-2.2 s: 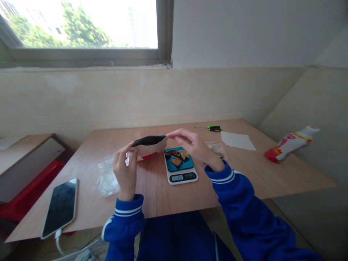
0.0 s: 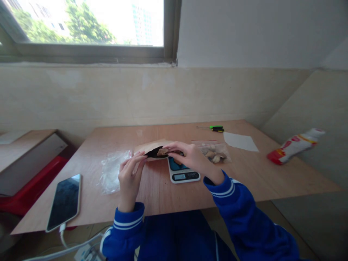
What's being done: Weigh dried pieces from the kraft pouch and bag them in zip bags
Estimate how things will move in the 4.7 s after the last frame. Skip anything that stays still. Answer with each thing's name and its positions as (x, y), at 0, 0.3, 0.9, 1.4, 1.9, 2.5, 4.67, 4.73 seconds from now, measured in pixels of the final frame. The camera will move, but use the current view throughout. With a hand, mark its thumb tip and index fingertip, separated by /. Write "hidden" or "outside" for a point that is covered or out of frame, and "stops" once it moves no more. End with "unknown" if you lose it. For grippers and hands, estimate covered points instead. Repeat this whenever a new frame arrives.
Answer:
small tan dried piece: (163, 152) (194, 146) (189, 162) stops
left hand: (145, 161)/(146, 158) (138, 152)/(138, 150) (138, 152)/(138, 149) (138, 153)/(138, 150) (138, 154)/(138, 151) (138, 154)/(138, 151) (143, 164)/(145, 161) (142, 162)/(143, 159)
right hand: (170, 154)/(164, 149) (196, 151)/(198, 147) (192, 162)/(193, 160) (188, 151)/(188, 149) (187, 146)/(188, 142) (192, 149)/(187, 149) unknown

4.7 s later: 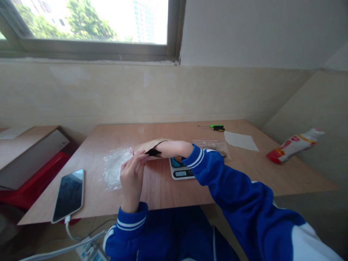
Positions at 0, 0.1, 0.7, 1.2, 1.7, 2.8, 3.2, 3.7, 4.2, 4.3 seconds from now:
kraft paper pouch with red label: (149, 149) (149, 149) (146, 133) stops
clear zip bag: hidden hidden hidden (122, 165) hidden (159, 160) stops
broad tan and black dried piece: (180, 158) (180, 158) (180, 158) (180, 158) (180, 158) (180, 158) (182, 149) (169, 158) (165, 160) (164, 161)
left hand: (146, 159)/(147, 157) (144, 158)/(146, 155) (138, 128)/(133, 119) (132, 169)/(129, 167) unknown

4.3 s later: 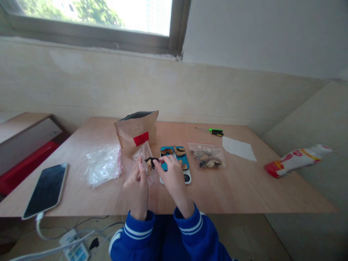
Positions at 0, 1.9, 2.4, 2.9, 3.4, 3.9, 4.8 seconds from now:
clear zip bag: (146, 160) (143, 164) (144, 165) (144, 165) (145, 166) (147, 165) (174, 176)
curled tan dried piece: (179, 152) (179, 152) (179, 152) (178, 152) (181, 153) (153, 163) hidden
dark brown dried piece: (167, 152) (167, 153) (161, 152) (144, 169) (146, 170) hidden hidden
left hand: (142, 165)/(141, 156) (137, 168)/(137, 159) (139, 167)/(140, 159) (137, 167)/(138, 159) (137, 167)/(139, 159) (141, 168)/(141, 159) (138, 171)/(153, 161)
right hand: (155, 160)/(156, 164) (168, 153)/(165, 148) (162, 151)/(162, 150) (175, 150)/(174, 145) (177, 154)/(182, 150) (148, 167)/(153, 155) (196, 163)/(193, 168)

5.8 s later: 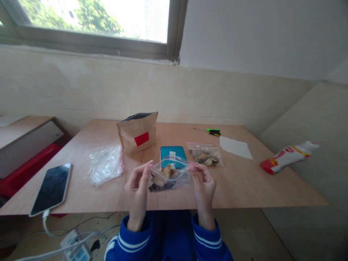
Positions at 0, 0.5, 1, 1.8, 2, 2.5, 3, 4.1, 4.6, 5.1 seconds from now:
clear zip bag: (169, 175) (166, 176) (167, 177) (170, 180) (170, 181) (167, 180) (168, 182) (164, 184) stops
left hand: (148, 169)/(151, 168) (142, 168)/(144, 168) (141, 169)/(143, 170) (165, 179)/(164, 176) (166, 178)/(165, 177) (162, 178)/(161, 176) (166, 178)/(166, 176) (157, 175)/(157, 177) (153, 174)/(153, 175) (152, 174)/(153, 174)
right hand: (190, 166)/(189, 167) (192, 167)/(188, 167) (193, 169)/(189, 171) (175, 173)/(173, 179) (177, 172)/(174, 179) (168, 176)/(167, 177) (173, 172)/(170, 176) (171, 174)/(170, 182) (171, 177)/(170, 180) (175, 176)/(173, 177)

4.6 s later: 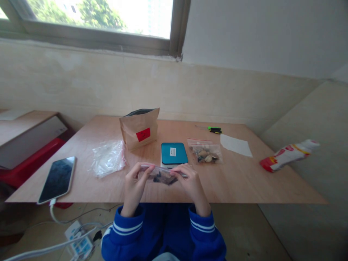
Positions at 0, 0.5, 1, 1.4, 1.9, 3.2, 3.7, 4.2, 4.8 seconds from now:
kraft paper pouch with red label: (140, 129) (140, 129) (140, 129) (140, 129) (140, 129) (141, 145) (147, 146) (145, 147) (149, 146)
clear zip bag: (163, 175) (163, 176) (164, 175) (192, 156) (207, 153) (204, 151) stops
left hand: (154, 168)/(154, 169) (153, 167)/(153, 168) (143, 162)/(147, 168) (138, 160)/(145, 156) (129, 156)/(133, 152) (146, 159)/(151, 157) (151, 161)/(156, 158) (145, 159)/(138, 147) (138, 153)/(139, 147)
right hand: (171, 171)/(170, 174) (175, 171)/(173, 171) (182, 170)/(178, 165) (202, 158)/(202, 154) (218, 147)/(223, 148) (153, 143)/(144, 144) unknown

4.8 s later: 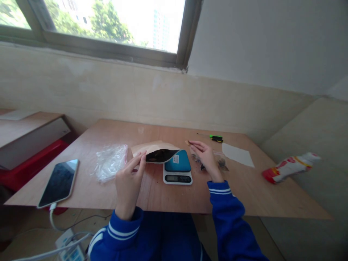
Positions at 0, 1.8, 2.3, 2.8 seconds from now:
left hand: (144, 158)/(145, 152) (152, 166)/(153, 160) (154, 167)/(154, 160) (150, 164)/(149, 159)

